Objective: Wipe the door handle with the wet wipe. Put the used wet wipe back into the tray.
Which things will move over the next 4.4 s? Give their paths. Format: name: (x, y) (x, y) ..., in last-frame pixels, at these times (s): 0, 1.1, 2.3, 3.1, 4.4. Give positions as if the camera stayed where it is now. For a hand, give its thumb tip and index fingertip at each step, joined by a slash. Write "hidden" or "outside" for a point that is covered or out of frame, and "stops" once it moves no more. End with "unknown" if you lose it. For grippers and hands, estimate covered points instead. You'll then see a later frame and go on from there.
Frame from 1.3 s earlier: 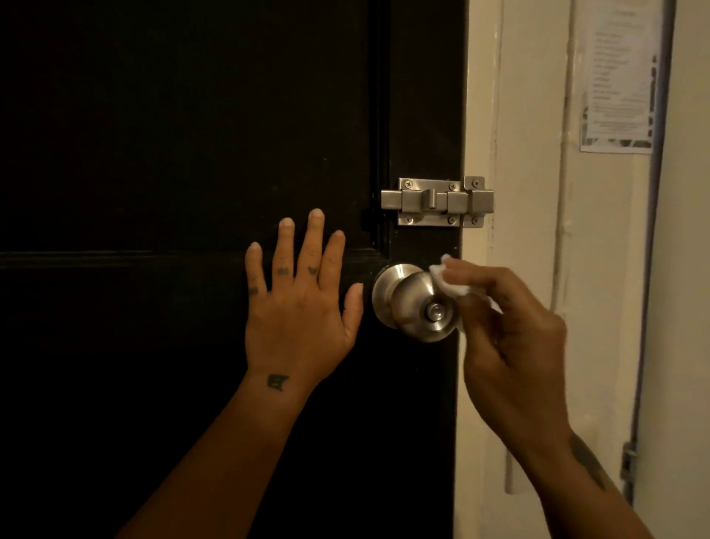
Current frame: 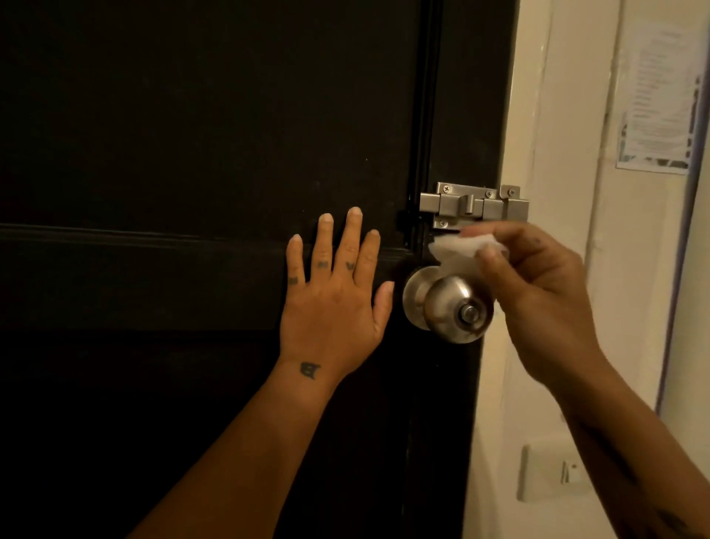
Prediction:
white wet wipe: (464, 252) (511, 268) (584, 319) outside outside
left hand: (380, 278)/(358, 231) (380, 280)/(357, 232) (372, 298)/(361, 257) outside/(450, 519) outside
right hand: (477, 241)/(462, 228) (522, 249)/(505, 226) (603, 283)/(601, 276) outside outside

